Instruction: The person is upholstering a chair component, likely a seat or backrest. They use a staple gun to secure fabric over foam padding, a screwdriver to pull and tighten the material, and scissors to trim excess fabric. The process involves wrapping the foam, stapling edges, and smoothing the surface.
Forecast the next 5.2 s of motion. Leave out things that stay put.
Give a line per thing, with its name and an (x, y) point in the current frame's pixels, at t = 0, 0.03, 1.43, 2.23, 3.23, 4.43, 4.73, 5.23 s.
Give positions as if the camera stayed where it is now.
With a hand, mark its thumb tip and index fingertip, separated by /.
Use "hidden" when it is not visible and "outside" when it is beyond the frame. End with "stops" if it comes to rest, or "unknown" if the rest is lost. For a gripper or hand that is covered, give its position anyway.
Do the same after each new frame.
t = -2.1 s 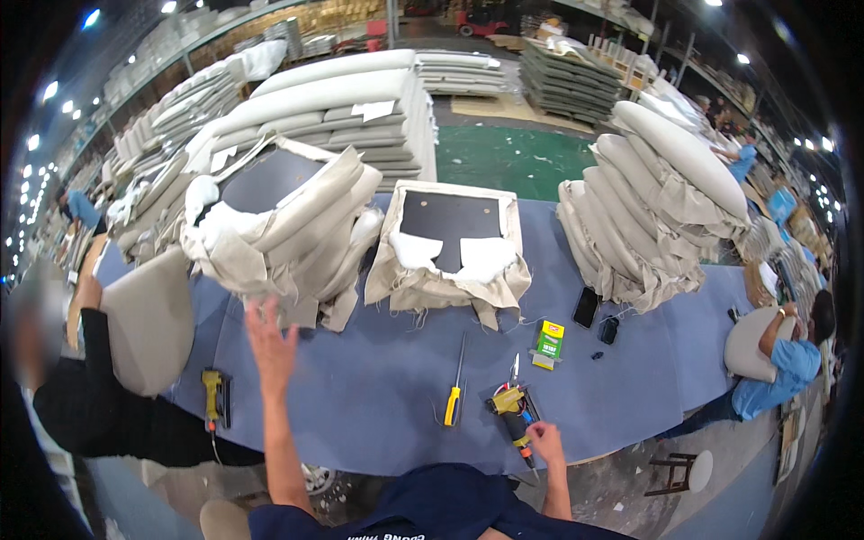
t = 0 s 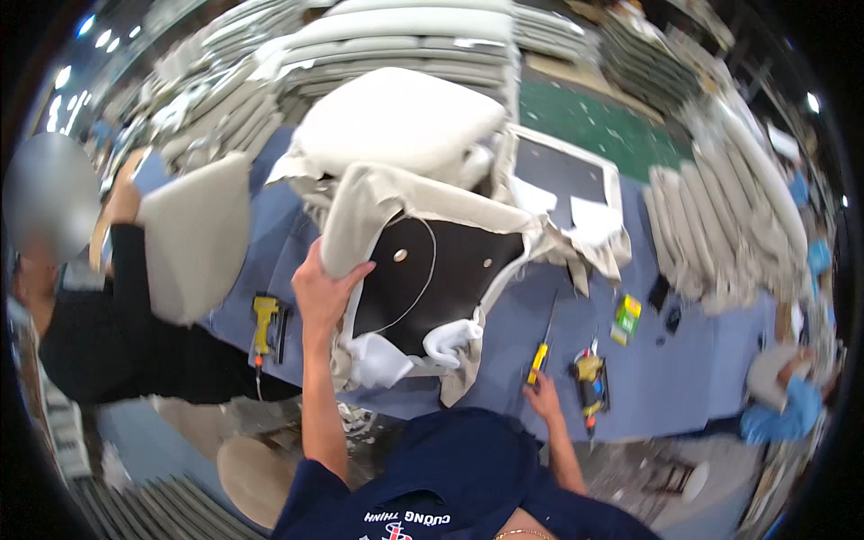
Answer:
beige fabric-covered chair seat: (421, 270) (426, 276) (545, 364) (462, 338) (494, 317) (418, 311) (429, 314) (434, 301)
yellow-handled screwdriver: (543, 347) (543, 347) (600, 391) (547, 362) (583, 407) (547, 350) (564, 338) (564, 341)
left hand: (366, 262)/(332, 240) (370, 271)/(334, 247) (493, 326)/(505, 288) (463, 319)/(474, 280) (471, 246)/(461, 244) (443, 305)/(448, 236) (446, 306)/(452, 231) (447, 305)/(455, 229)
right hand: (524, 390)/(532, 370) (521, 388)/(529, 367) (556, 429)/(568, 397) (567, 401)/(580, 375) (579, 406)/(565, 402) (567, 395)/(575, 380) (596, 387)/(601, 372) (594, 392)/(604, 360)

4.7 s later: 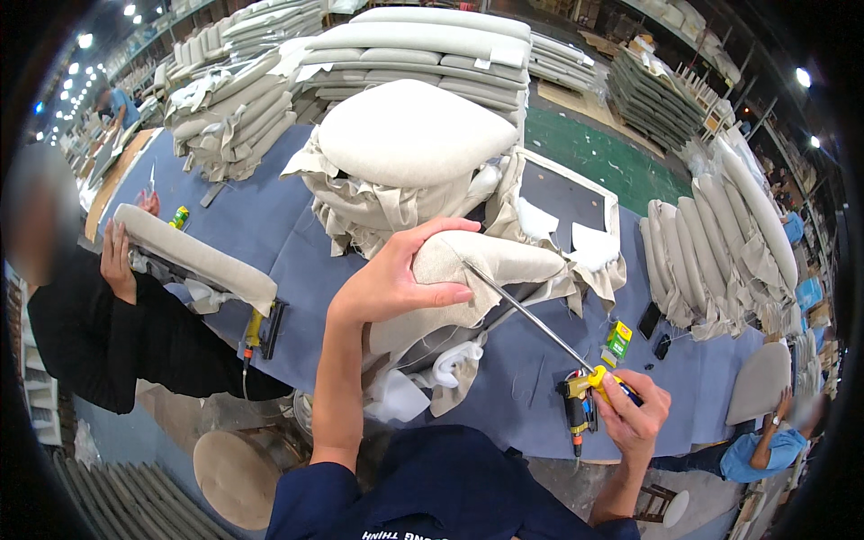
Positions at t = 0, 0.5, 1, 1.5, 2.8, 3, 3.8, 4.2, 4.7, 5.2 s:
beige fabric-covered chair seat: (452, 304) (458, 293) (459, 290) (463, 293) (479, 295) (484, 298) (530, 324) (533, 324) (524, 321) (536, 319)
yellow-handled screwdriver: (567, 348) (567, 351) (562, 355) (571, 349) (476, 309) (472, 317) (462, 327) stops
left hand: (468, 300)/(478, 231) (469, 299)/(481, 230) (470, 298)/(481, 229) (474, 294)/(485, 227) (475, 275)/(488, 223) (482, 283)/(495, 227) (497, 282)/(493, 246) (497, 272)/(481, 249) (491, 269)/(477, 243) (509, 277)/(502, 256)
right hand: (596, 396)/(604, 379) (594, 400)/(606, 369) (593, 403)/(604, 377) (603, 395)/(611, 371) (484, 337)/(478, 354) (473, 348)/(472, 359) (478, 354)/(466, 365) (479, 352)/(476, 354) (482, 349)/(484, 354) (479, 335)/(465, 361)

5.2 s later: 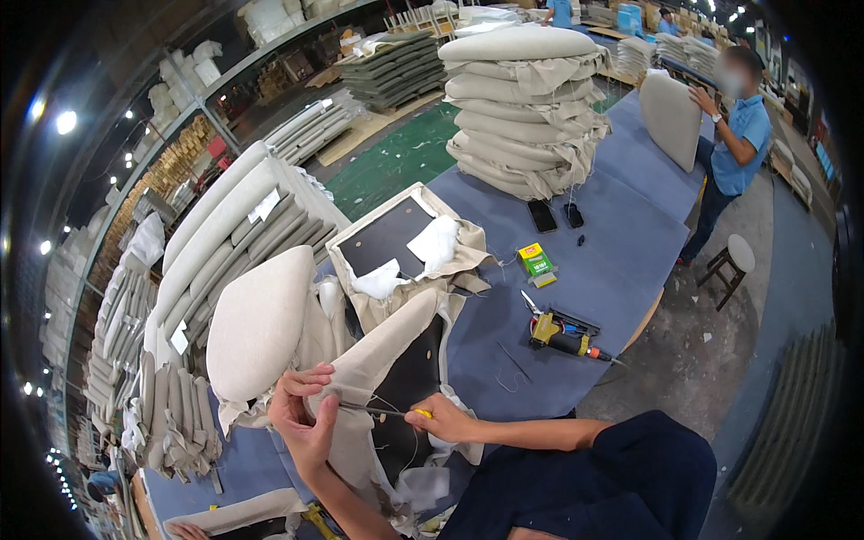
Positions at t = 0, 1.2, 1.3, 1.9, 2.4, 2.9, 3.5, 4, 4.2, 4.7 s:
beige fabric-covered chair seat: (385, 391) (362, 399) (357, 413) (361, 413) (360, 421) (392, 389) (422, 382) (363, 422) (359, 442) (357, 453)
yellow-handled screwdriver: (394, 413) (409, 405) (410, 405) (415, 410) (418, 402) (439, 399) (412, 445) (436, 459) (417, 432) (501, 352)
left hand: (336, 394)/(318, 389) (339, 405)/(331, 388) (343, 403)/(335, 388) (351, 412)/(341, 396) (359, 414)/(348, 395) (368, 427)/(358, 406) (330, 412)/(328, 402) (316, 428)/(316, 414) (337, 407)/(334, 404) (353, 403)/(353, 397)
right hand: (404, 412)/(428, 428) (423, 413)/(443, 427) (425, 413)/(445, 430) (433, 418)/(450, 434) (437, 410)/(452, 420) (435, 405)/(437, 399) (416, 435)/(453, 464) (421, 466)/(444, 474) (414, 415)/(435, 436) (502, 342)/(502, 362)

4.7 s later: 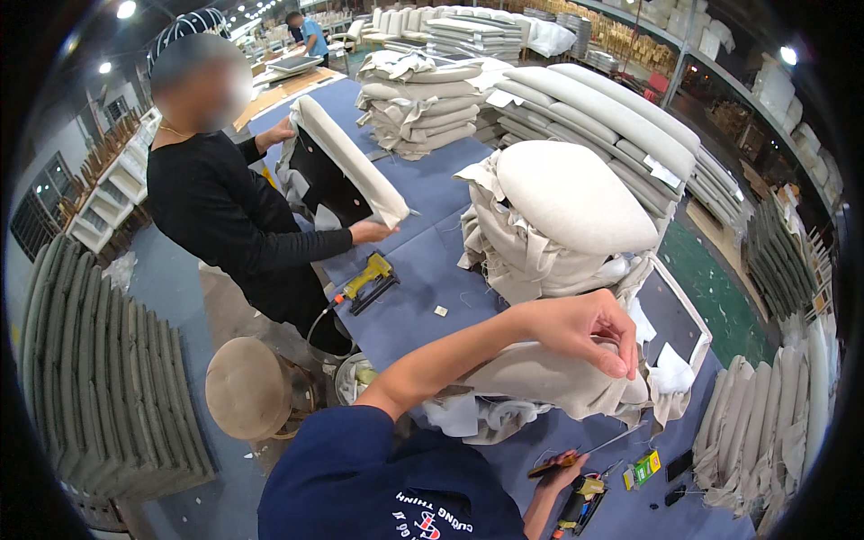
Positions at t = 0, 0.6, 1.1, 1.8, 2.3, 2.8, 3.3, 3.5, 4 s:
beige fabric-covered chair seat: (553, 378) (572, 393) (576, 383) (587, 309) (576, 260) (581, 255) (588, 273) (586, 271) (584, 372)
yellow-handled screwdriver: (583, 456) (537, 473) stops
left hand: (620, 376)/(619, 371) (628, 390)/(632, 388) (628, 354)/(625, 359) (624, 289)/(617, 295) (595, 245)/(591, 254) (592, 256)/(595, 252) (589, 296)/(609, 242) (588, 293)/(607, 247) (576, 396)/(620, 330)
right hand: (588, 453)/(567, 455) (617, 421)/(650, 402) (617, 386)/(642, 361) (608, 325)/(626, 313) (596, 276)/(601, 277) (603, 277)/(608, 280) (618, 292)/(623, 295) (615, 287)/(621, 292) (586, 417)/(614, 412)

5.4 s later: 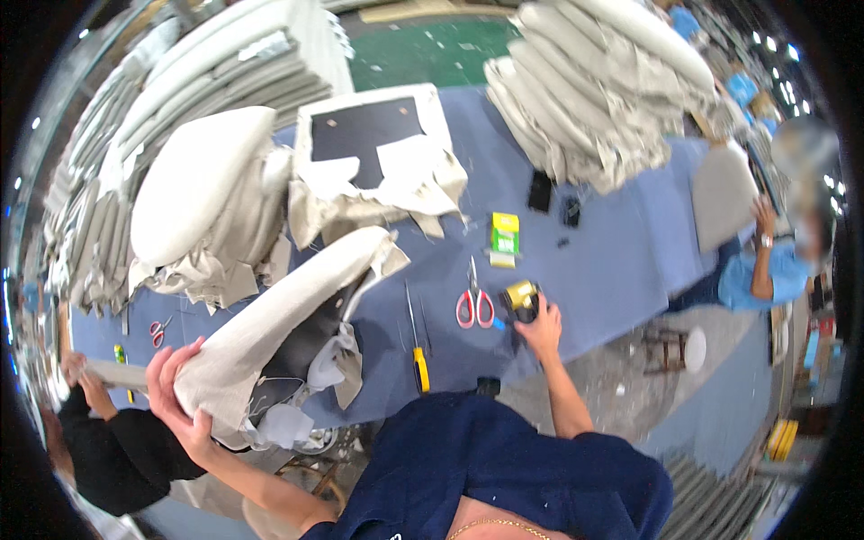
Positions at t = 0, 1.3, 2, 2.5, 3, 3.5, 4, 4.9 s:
beige fabric-covered chair seat: (283, 337) (223, 375) (226, 417) (234, 424) (226, 418) (236, 403) (242, 392) (233, 379)
yellow pneumatic staple gun: (521, 302) (524, 324) (524, 324) (524, 324) (524, 324) (524, 324) (528, 309) (466, 327)
small blue plastic piece: (499, 324) (391, 296) (224, 406) (242, 409) (370, 310) (397, 315) (409, 318) (409, 318)
left hand: (206, 404)/(168, 344) (221, 393)/(198, 362) (248, 418)/(200, 368) (259, 426)/(208, 373) (251, 403)/(219, 369) (252, 386)/(221, 347) (240, 375)/(211, 336) (218, 342)/(192, 305)
right hand: (519, 324)/(540, 294) (396, 304)/(398, 294) (218, 397)/(194, 392) (235, 399)/(208, 399) (367, 297)/(364, 280) (519, 329)/(537, 310) (530, 310)/(541, 289) (481, 316)/(492, 288)

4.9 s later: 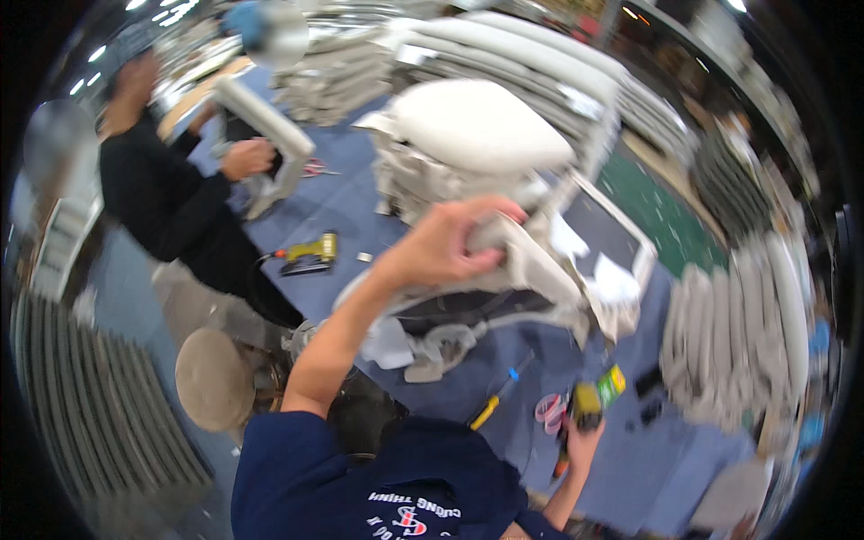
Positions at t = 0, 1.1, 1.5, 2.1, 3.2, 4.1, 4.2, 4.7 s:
beige fabric-covered chair seat: (466, 283) (469, 316) (491, 318) (505, 320) (542, 302) (553, 298) (552, 298) (540, 279)
yellow pneumatic staple gun: (582, 412) (535, 380) (610, 429) (587, 454) stops
scrap of white padding: hidden hidden hidden hidden hidden hidden (485, 348) (660, 404)
left hand: (491, 253)/(518, 215) (510, 311)/(535, 270) (478, 348)/(486, 283) (438, 340)/(430, 293) (509, 313)/(501, 270) (513, 307)/(510, 268) (513, 312)/(509, 270) (457, 274)/(460, 241)
right hand: (569, 418)/(589, 407) (550, 378)/(560, 344) (568, 443)/(575, 417) (550, 452)/(574, 450) (455, 356)/(457, 342) (463, 335)/(443, 352) (472, 343)/(450, 366) (647, 415)/(635, 386)

